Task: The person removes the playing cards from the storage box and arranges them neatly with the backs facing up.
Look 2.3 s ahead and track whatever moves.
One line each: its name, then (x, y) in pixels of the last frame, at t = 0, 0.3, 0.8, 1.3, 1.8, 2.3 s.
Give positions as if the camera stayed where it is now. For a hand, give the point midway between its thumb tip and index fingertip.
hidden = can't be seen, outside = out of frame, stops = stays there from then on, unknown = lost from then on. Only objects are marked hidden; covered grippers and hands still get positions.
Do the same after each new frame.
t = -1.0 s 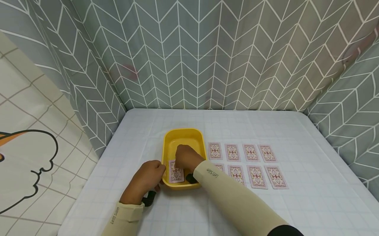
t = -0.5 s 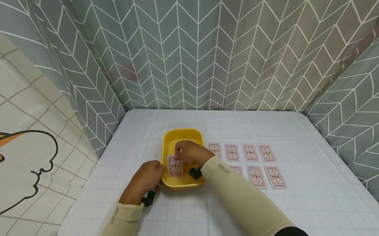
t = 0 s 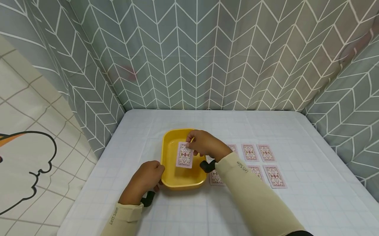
red-backed playing card: (185, 155) (195, 153) (233, 152) (259, 157) (288, 167) (294, 175)
right hand: (185, 147) (195, 143) (231, 142) (259, 146) (288, 156) (295, 164)

